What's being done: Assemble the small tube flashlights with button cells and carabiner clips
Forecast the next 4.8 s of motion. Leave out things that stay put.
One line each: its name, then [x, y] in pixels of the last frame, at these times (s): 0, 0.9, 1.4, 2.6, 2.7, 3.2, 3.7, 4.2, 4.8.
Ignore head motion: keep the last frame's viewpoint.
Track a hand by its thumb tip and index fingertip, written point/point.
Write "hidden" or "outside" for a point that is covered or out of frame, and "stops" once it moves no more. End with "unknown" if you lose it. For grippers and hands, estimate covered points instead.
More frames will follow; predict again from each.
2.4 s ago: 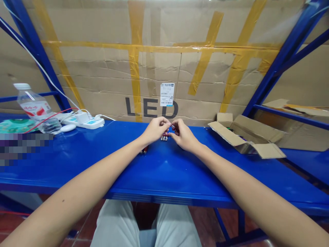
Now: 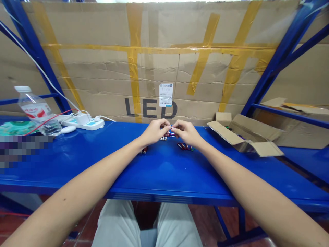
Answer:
left hand: [171, 127]/[170, 129] [170, 128]/[170, 130] [173, 139]/[175, 130] [163, 119]/[164, 126] [163, 120]/[163, 127] [168, 122]/[169, 127] [169, 125]/[169, 131] [169, 126]/[171, 128] [170, 128]/[171, 130]
right hand: [171, 129]/[173, 131] [171, 130]/[171, 134] [169, 128]/[171, 131] [173, 135]/[174, 137] [172, 133]/[174, 136] [172, 126]/[170, 122] [171, 128]/[168, 127] [172, 127]/[169, 123] [172, 128]/[171, 126]

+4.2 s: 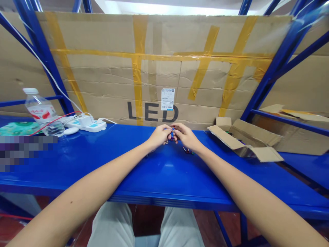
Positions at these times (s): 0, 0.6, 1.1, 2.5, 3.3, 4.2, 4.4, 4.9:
red tube flashlight: [172, 130] [172, 133] [170, 133] [167, 136] [169, 135] [173, 131] stops
left hand: [171, 130]/[173, 131] [172, 131]/[173, 133] [172, 130]/[171, 131] [150, 111]/[163, 116] [141, 107]/[161, 116] [138, 107]/[159, 116] [137, 107]/[159, 117] [139, 108]/[161, 118]
right hand: [174, 131]/[171, 127] [174, 131]/[173, 129] [173, 131]/[172, 130] [169, 137]/[165, 137] [169, 136]/[167, 138] [175, 133]/[174, 136] stops

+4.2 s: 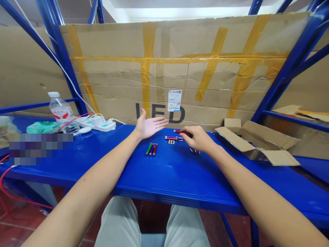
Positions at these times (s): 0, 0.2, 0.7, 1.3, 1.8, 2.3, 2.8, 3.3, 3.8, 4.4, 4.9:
red tube flashlight: [180, 132] [180, 132] [178, 133] [180, 131] [180, 132] [179, 133] [178, 132] [178, 129] [173, 131] [173, 135] [173, 135]
left hand: [146, 108]/[166, 117] [145, 108]/[166, 118] [147, 109]/[167, 119] [149, 111]/[168, 121] [150, 111]/[169, 120] [153, 111]/[171, 120] [157, 111]/[174, 121] [175, 129]/[175, 128] [169, 131]/[169, 130] [167, 135]/[169, 135] [166, 132]/[167, 133]
right hand: [181, 134]/[181, 136] [181, 134]/[180, 136] [180, 134]/[179, 137] [181, 132]/[177, 133] [180, 134]/[176, 134] [179, 134]/[175, 135] [179, 133]/[175, 133] [180, 133]/[181, 129] [180, 133]/[179, 133] [180, 135]/[177, 136] [180, 135]/[178, 136]

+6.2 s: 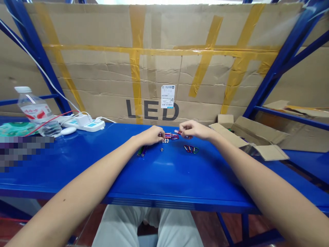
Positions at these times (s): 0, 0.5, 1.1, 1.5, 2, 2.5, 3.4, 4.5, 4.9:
red tube flashlight: [179, 132] [178, 134] [176, 140] [175, 141] [176, 140] [176, 141] [176, 141] [179, 131] [178, 131]
silver button cell: [163, 141] [164, 141] [162, 142] [162, 142] [169, 135] [174, 139] [175, 142] hidden hidden
left hand: [163, 139]/[165, 141] [161, 142]/[164, 143] [162, 144]/[160, 144] [160, 144]/[161, 144] [168, 136]/[170, 136] [167, 137]/[173, 140] [169, 141]/[170, 143] [175, 140]/[172, 137] [176, 141]/[169, 137]
right hand: [182, 136]/[187, 134] [179, 136]/[185, 136] [175, 145]/[174, 144] [174, 147]/[172, 146] [175, 147]/[173, 144] [176, 147]/[173, 145] [180, 145]/[175, 145] [181, 130]/[175, 134] [181, 130]/[174, 135]

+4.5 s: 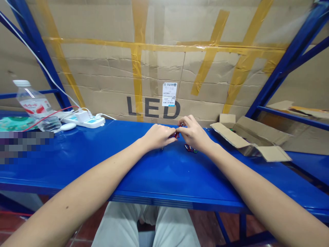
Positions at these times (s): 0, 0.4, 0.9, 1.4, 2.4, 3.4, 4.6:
left hand: [176, 138]/[173, 135] [177, 139]/[169, 135] [175, 137]/[167, 135] [177, 137]/[171, 133] [179, 136]/[177, 138] [175, 135]/[175, 138] [170, 133]/[178, 130]

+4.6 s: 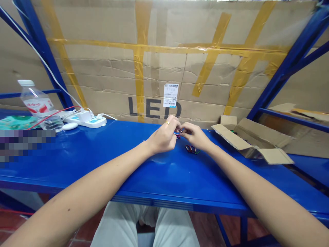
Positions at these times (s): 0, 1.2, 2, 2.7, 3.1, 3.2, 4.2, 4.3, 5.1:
red tube flashlight: [181, 131] [178, 142] [180, 140] [179, 139] [178, 140] [177, 140] [178, 139] [177, 139] [179, 134]
small silver end cap: [163, 149] [163, 149] [163, 149] [163, 149] [163, 149] [163, 149] [163, 148] [163, 149] [173, 132]
silver button cell: hidden [167, 143] [178, 137] [178, 137] [177, 138] [176, 138] hidden hidden hidden
left hand: [171, 134]/[179, 131] [165, 141]/[166, 146] [178, 140]/[178, 141] [169, 133]/[171, 134] [157, 142]/[160, 145] [157, 142]/[160, 145] [162, 146]/[164, 148] [160, 149]/[162, 151] [172, 132]/[173, 133]
right hand: [181, 133]/[178, 133] [179, 148]/[177, 147] [179, 144]/[178, 144] [180, 143]/[177, 142] [179, 145]/[175, 144] [178, 145]/[175, 144] [178, 143]/[177, 143] [178, 144]/[177, 143] [176, 136]/[176, 133]

